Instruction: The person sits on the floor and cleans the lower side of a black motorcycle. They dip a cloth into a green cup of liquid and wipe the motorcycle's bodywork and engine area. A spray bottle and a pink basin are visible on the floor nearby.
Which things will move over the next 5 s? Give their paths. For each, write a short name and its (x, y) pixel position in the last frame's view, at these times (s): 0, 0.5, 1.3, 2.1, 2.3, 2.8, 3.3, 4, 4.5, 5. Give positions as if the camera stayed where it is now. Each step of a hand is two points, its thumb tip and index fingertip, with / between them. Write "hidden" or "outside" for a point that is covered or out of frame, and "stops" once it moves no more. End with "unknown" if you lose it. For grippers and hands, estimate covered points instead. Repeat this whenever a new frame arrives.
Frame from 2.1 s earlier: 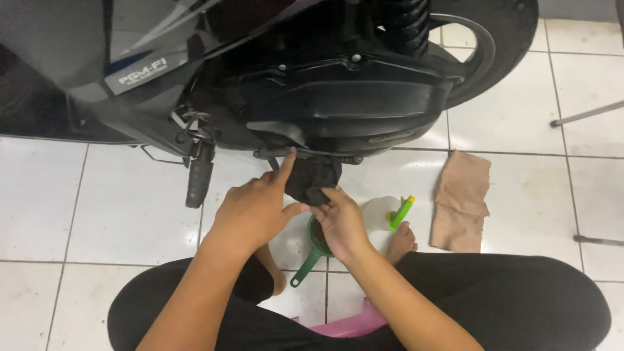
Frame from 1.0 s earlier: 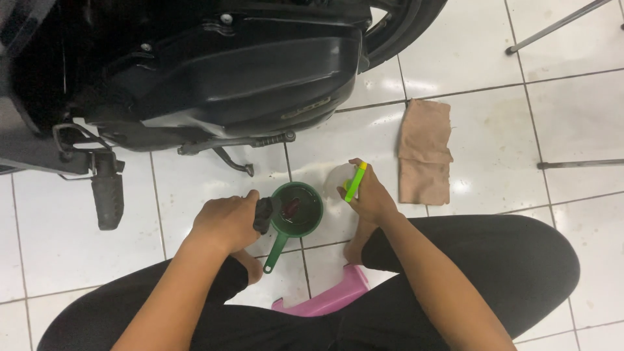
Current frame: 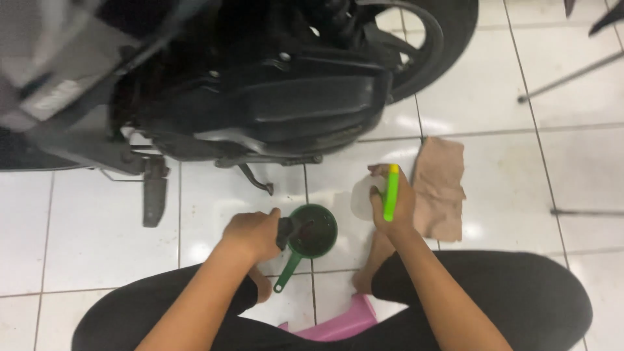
black cloth: (286, 231) (273, 233) (271, 233) hidden hidden hidden (293, 266) hidden hidden (297, 263)
spray bottle with green trigger head: (376, 197) (339, 225) (313, 229) (246, 229) (253, 229) (320, 240) (359, 217) (277, 232) (360, 237) (396, 179)
left hand: (272, 246)/(272, 222) (249, 248)/(258, 228) (254, 251)/(254, 231) (271, 295)/(269, 289) (271, 290)/(271, 292) (272, 290)/(270, 287) (275, 285)/(272, 276) (271, 288)/(271, 285) (270, 290)/(271, 293) (283, 276)/(279, 267)
right hand: (376, 190)/(378, 174) (349, 205)/(335, 182) (310, 210)/(290, 183) (224, 218)/(213, 198) (243, 227)/(234, 214) (314, 224)/(303, 212) (353, 210)/(347, 205) (265, 228)/(256, 212) (362, 209)/(350, 198) (400, 157)/(408, 141)

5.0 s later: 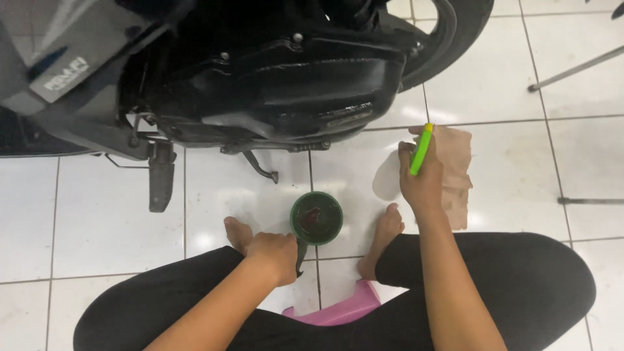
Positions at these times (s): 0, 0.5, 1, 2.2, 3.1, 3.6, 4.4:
black cloth: (299, 254) (308, 240) (309, 239) (275, 232) hidden hidden (280, 225)
spray bottle with green trigger head: (400, 170) (408, 185) (408, 186) (390, 187) stops
small magenta cloth: (311, 217) (311, 217) (311, 217) (311, 217) hidden hidden (321, 168)
left hand: (286, 267)/(282, 258) (297, 250)/(292, 232) (300, 254)/(293, 235) (258, 252)/(260, 232) (268, 248)/(272, 228) (271, 240)/(272, 224) (265, 245)/(265, 220)
right hand: (404, 147)/(413, 131) (398, 168)/(414, 164) (388, 186)/(434, 180) (301, 221)/(295, 206) (313, 226)/(317, 229) (306, 229)/(311, 233) (324, 183)/(309, 159)

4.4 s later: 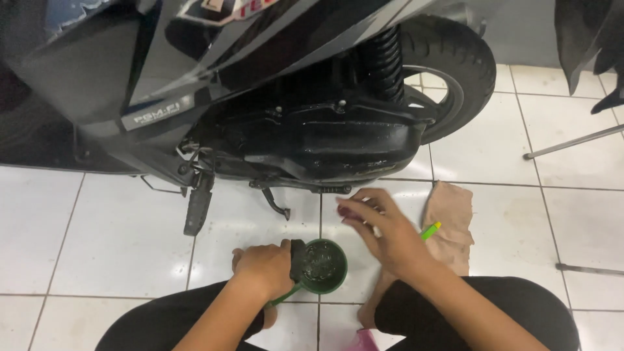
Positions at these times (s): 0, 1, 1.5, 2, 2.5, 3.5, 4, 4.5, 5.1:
black cloth: (296, 259) (332, 240) (324, 254) (313, 261) (339, 261) (337, 267) (337, 269) (329, 267) (331, 268)
small magenta cloth: (346, 210) (368, 140) (340, 138) (335, 139) (329, 137) (305, 132) (297, 140) (335, 131) (370, 144)
left hand: (281, 277)/(281, 253) (309, 270)/(316, 229) (303, 277)/(307, 243) (299, 271)/(299, 254) (328, 287)/(320, 251) (318, 298)/(323, 259) (320, 298)/(324, 256) (313, 295)/(321, 254) (314, 290)/(322, 252)
right hand: (349, 223)/(339, 200) (356, 150)/(364, 127) (332, 145)/(338, 126) (328, 145)/(335, 126) (319, 144)/(325, 126) (294, 138)/(299, 121) (290, 146)/(294, 129) (328, 136)/(332, 120) (366, 149)/(367, 133)

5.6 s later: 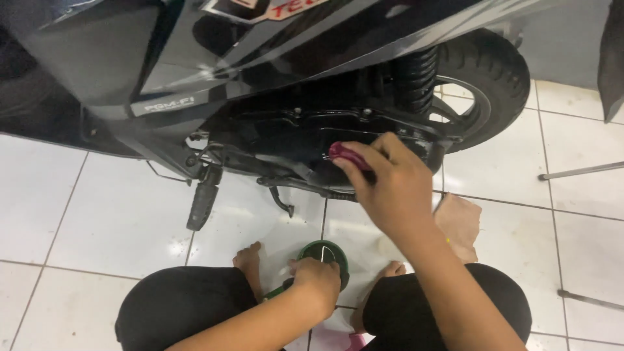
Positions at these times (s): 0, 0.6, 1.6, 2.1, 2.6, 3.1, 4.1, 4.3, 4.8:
black cloth: (339, 277) (340, 284) (342, 284) (341, 282) (344, 286) (345, 284) stops
small magenta cloth: (348, 155) (319, 149) (281, 160) (273, 152) (268, 154) (265, 142) (262, 124) (263, 120) (269, 125)
left hand: (322, 304)/(330, 262) (318, 313)/(330, 270) (321, 319)/(336, 273) (322, 314)/(332, 282) (336, 326)/(334, 278) (325, 311)/(334, 276) (342, 331)/(336, 275) (327, 316)/(339, 284) (328, 307)/(333, 281)
right hand: (336, 158)/(346, 141) (309, 149)/(314, 134) (274, 163)/(276, 153) (269, 152)/(272, 148) (263, 156)/(268, 149) (259, 140)/(263, 135) (261, 119)/(262, 116) (262, 120)/(264, 114) (269, 123)/(267, 120)

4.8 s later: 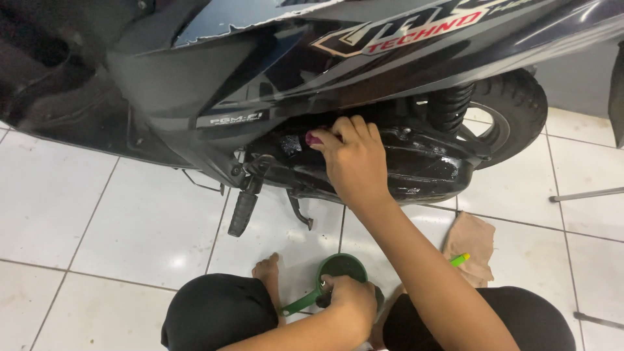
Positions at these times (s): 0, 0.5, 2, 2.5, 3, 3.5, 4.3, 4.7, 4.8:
small magenta cloth: (315, 139) (306, 138) (345, 147) (374, 144) (391, 144) (357, 137) (418, 150) (438, 153) (449, 150)
left hand: (356, 316)/(359, 291) (367, 329)/(367, 292) (361, 324)/(364, 295) (358, 318)/(365, 281) (355, 318)/(361, 281) (356, 326)/(362, 290) (362, 328)/(364, 285) (351, 321)/(355, 286) (347, 318)/(350, 289)
right hand: (315, 137)/(314, 134) (301, 139)/(304, 134) (340, 145)/(342, 142) (370, 143)/(375, 143) (394, 143)/(393, 141) (358, 135)/(359, 129) (424, 148)/(422, 147) (446, 151)/(447, 150) (457, 150)/(459, 147)

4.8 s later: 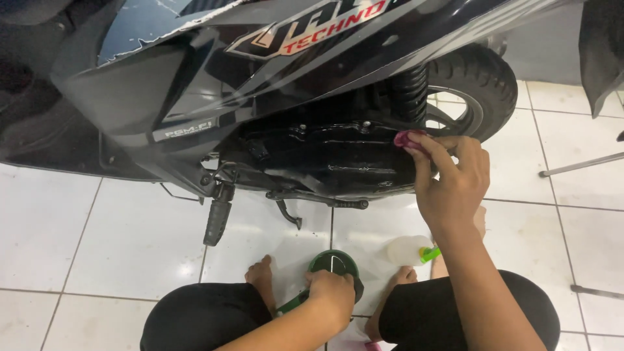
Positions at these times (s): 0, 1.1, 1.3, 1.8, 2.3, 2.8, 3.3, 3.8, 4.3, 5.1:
small magenta cloth: (409, 139) (404, 139) (427, 138) (424, 143) (446, 142) (435, 146) (381, 143) (381, 141) (447, 151) (456, 156)
left hand: (333, 315)/(337, 285) (334, 316)/(339, 274) (334, 312)/(344, 272) (330, 311)/(340, 271) (335, 310)/(336, 271) (331, 310)/(341, 270) stops
right hand: (418, 138)/(417, 136) (411, 139)/(411, 134) (430, 140)/(431, 130) (429, 142)/(429, 138) (442, 145)/(445, 133) (446, 142)/(439, 144) (391, 139)/(385, 141) (386, 139)/(381, 139) (450, 155)/(451, 150) (453, 161)/(457, 156)

